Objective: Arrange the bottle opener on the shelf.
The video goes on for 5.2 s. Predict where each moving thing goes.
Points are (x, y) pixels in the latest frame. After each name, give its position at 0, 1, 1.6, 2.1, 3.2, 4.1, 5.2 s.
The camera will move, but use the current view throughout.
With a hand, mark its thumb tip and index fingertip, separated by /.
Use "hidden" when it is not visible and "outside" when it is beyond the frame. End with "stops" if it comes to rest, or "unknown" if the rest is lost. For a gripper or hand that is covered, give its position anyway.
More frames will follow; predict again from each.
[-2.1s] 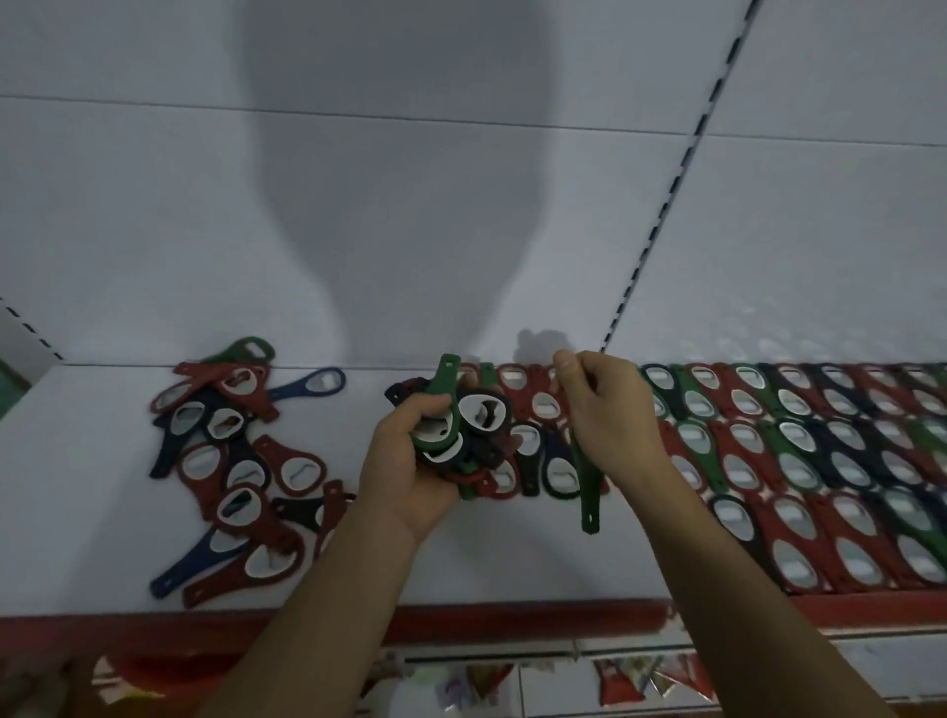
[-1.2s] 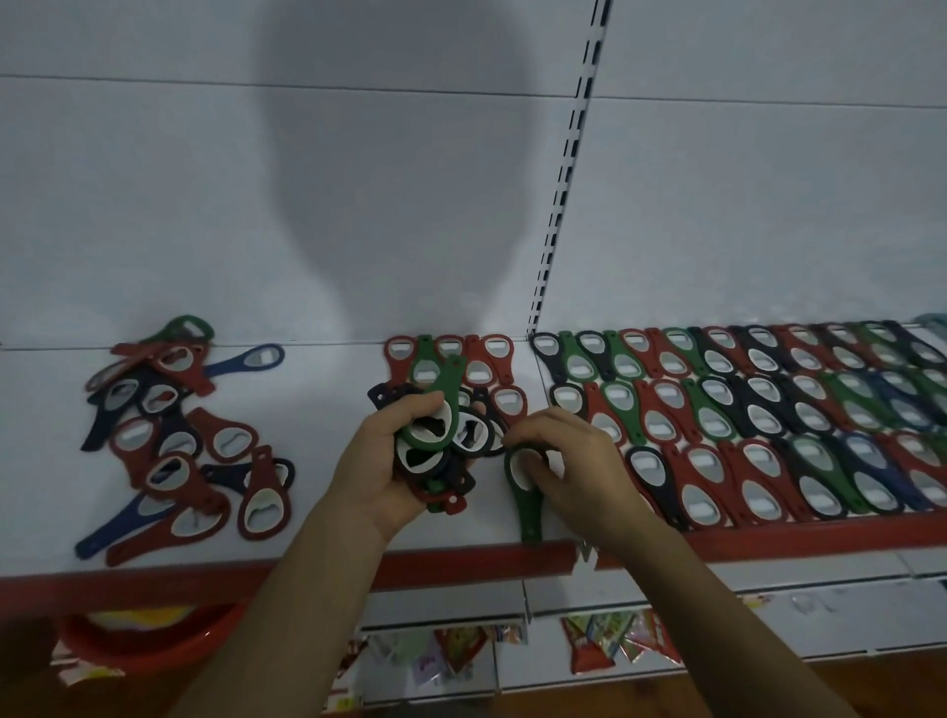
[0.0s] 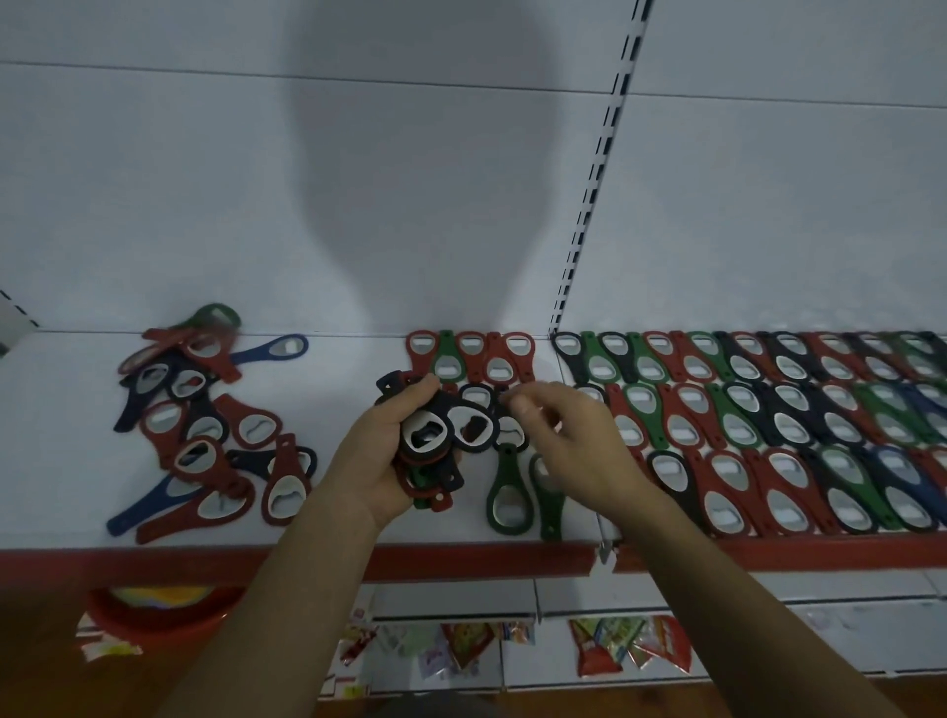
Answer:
bunch of bottle openers: (434, 438) (397, 428) (457, 501) (472, 501) (443, 434) (359, 425) (420, 484)
black bottle opener: (468, 423) (461, 491) (489, 498) stops
black bottle opener: hidden hidden hidden hidden hidden (438, 487) (453, 509)
left hand: (445, 387)/(453, 393) (429, 448)/(428, 440) (471, 529)/(485, 474) (492, 526)/(501, 476) (499, 436)/(482, 422) (386, 433)/(385, 435) (445, 506)/(448, 483)
right hand: (512, 401)/(501, 399) (497, 491)/(475, 489) (520, 502)/(513, 483) (523, 507)/(513, 488) (510, 453)/(514, 424) (452, 471)/(456, 475) (537, 474)/(532, 459)

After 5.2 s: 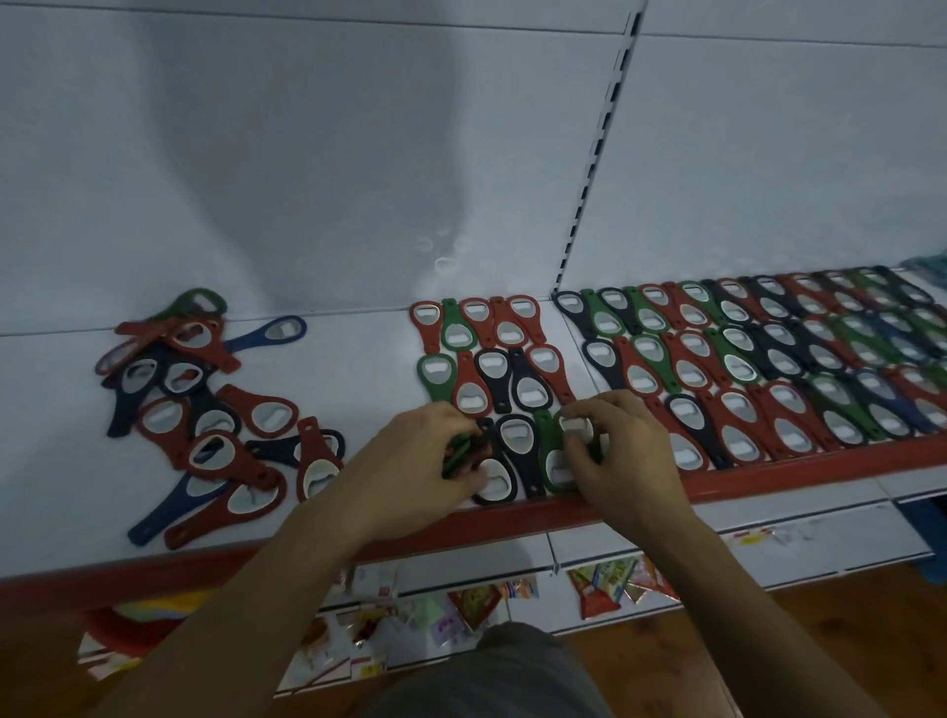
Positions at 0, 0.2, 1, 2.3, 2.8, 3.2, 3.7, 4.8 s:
bunch of bottle openers: (462, 452) (412, 419) (388, 433) (414, 373) (310, 343) (317, 346) (311, 313) (312, 305)
red bottle opener: hidden (443, 410) (443, 462) (458, 458) stops
dark navy bottle opener: hidden hidden hidden hidden (291, 298) (327, 301) (393, 345) (336, 321)
left hand: (492, 469)/(488, 447) (468, 369)/(464, 362) (414, 454)/(416, 430) (421, 310)/(440, 326) (337, 315)/(331, 306) (336, 308)/(350, 300) (334, 317)/(331, 316) (321, 310)/(328, 297)
right hand: (571, 429)/(563, 415) (467, 426)/(475, 372) (489, 428)/(450, 429) (418, 376)/(435, 342) (393, 307)/(401, 308) (382, 305)/(392, 308) (400, 291)/(387, 297) (407, 339)/(398, 332)

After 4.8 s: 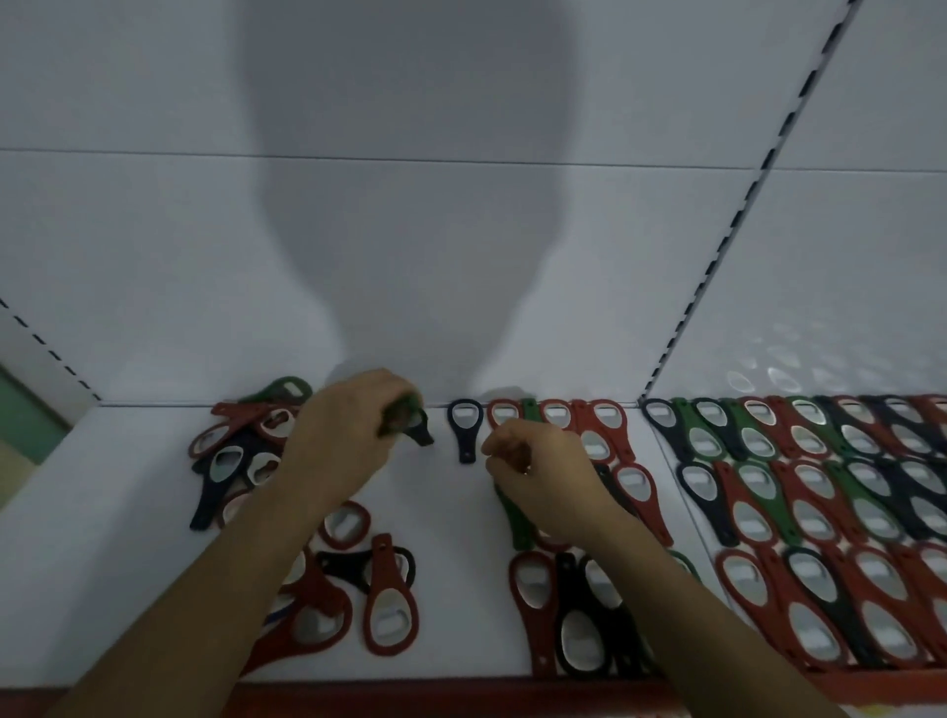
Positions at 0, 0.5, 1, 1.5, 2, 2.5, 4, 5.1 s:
bunch of bottle openers: (398, 413) (423, 457) (430, 448) (430, 443) (366, 426) (362, 413) (409, 418) (386, 473)
dark navy bottle opener: (419, 429) (448, 446) (450, 436) stops
green bottle opener: hidden hidden hidden (466, 412) (418, 413) (414, 415) hidden (421, 423)
red bottle opener: hidden hidden hidden hidden hidden hidden (438, 442) (472, 509)
left hand: (405, 417)/(414, 407) (441, 473)/(448, 434) (454, 464)/(453, 429) (464, 422)/(476, 420) (366, 434)/(376, 416) (378, 419)/(378, 426) (427, 427)/(444, 422) (418, 450)/(439, 444)
right hand: (489, 454)/(479, 445) (461, 443)/(454, 415) (471, 446)/(465, 424) (481, 393)/(481, 402) (428, 394)/(421, 391) (413, 384)/(409, 383) (472, 401)/(461, 397) (460, 552)/(456, 525)

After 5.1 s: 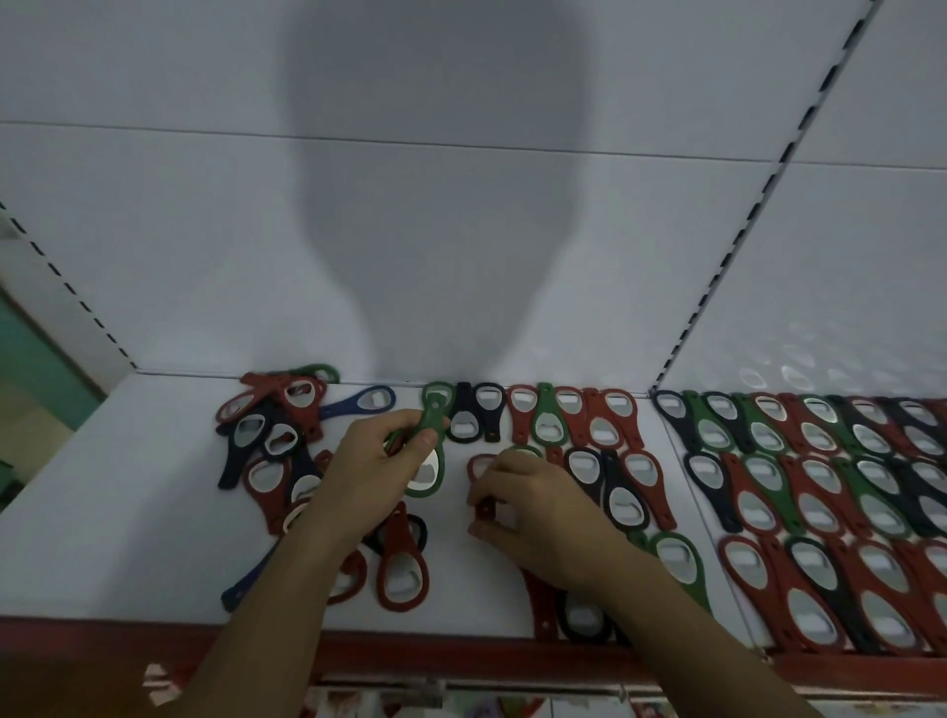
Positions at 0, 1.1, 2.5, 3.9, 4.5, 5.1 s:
bunch of bottle openers: (402, 441) (417, 457) hidden hidden hidden hidden
green bottle opener: (426, 456) (448, 495) stops
red bottle opener: hidden hidden (463, 437) (494, 572) stops
green bottle opener: hidden hidden (412, 497) (454, 559) (448, 589) (460, 590)
left hand: (433, 423)/(453, 416) (451, 468)/(434, 418) (437, 439)/(463, 411) (461, 614)/(471, 594) (447, 607)/(460, 589) (456, 607)/(467, 586)
right hand: (469, 521)/(466, 496) (485, 489)/(486, 451) (484, 451)/(483, 417) (489, 565)/(496, 545) (501, 580)/(494, 552) (534, 548)/(520, 553)

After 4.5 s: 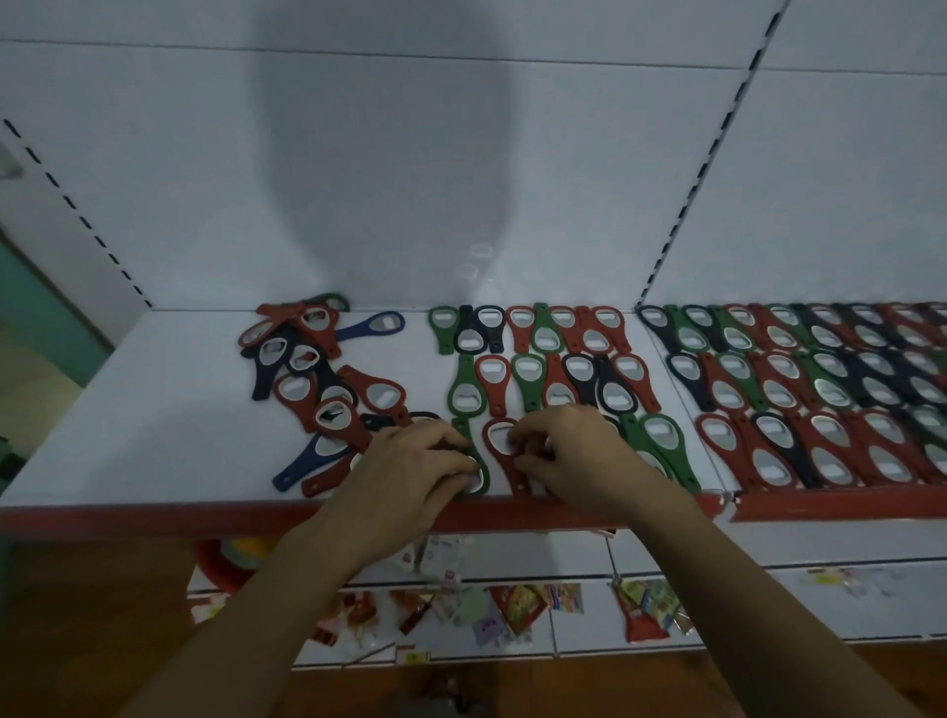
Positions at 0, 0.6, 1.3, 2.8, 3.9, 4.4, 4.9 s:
dark navy bottle opener: (469, 333) (469, 333) (469, 333) hidden hidden (452, 335) (449, 330)
red bottle opener: (494, 380) (494, 380) (494, 380) (573, 315) (583, 329) (513, 306) (506, 373)
left hand: (472, 471)/(481, 461) (480, 473)/(487, 460) (470, 413)/(472, 381) (489, 359)/(473, 333) (507, 345)/(507, 313) (451, 334)/(463, 325) (496, 398)/(504, 371)
right hand: (515, 454)/(507, 435) (542, 425)/(530, 431) (531, 378)/(535, 355) (564, 296)/(562, 301) (559, 316)/(557, 311) (525, 305)/(524, 297) (528, 372)/(518, 367)

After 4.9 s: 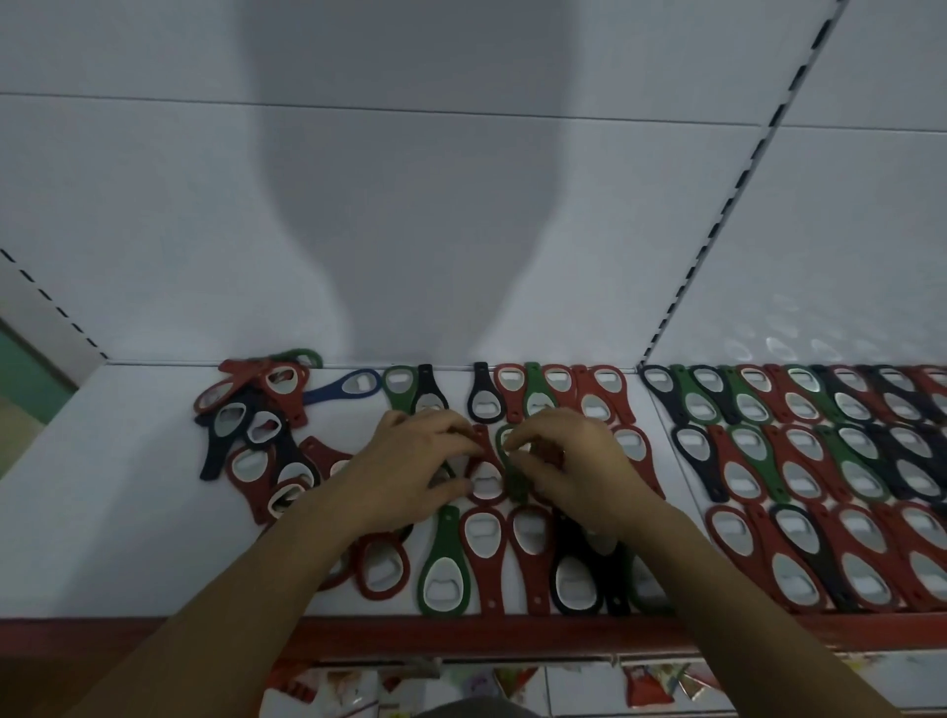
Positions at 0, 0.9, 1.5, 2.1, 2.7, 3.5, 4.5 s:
green bottle opener: (442, 477) (413, 494) (422, 460) stops
red bottle opener: (484, 552) (486, 547) (500, 533) (484, 579) (500, 572) stops
green bottle opener: (444, 570) (422, 567) (425, 576) stops
left hand: (477, 481)/(487, 445) (434, 520)/(450, 492) (467, 537)/(478, 513) (495, 576)/(505, 548) (491, 491)/(494, 470) (481, 442)/(484, 407) (447, 418)/(453, 393)
right hand: (513, 455)/(502, 448) (468, 574)/(469, 506) (495, 577)/(484, 518) (537, 457)/(541, 467) (553, 450)/(530, 449) (577, 423)/(551, 404) (534, 382)/(516, 369)

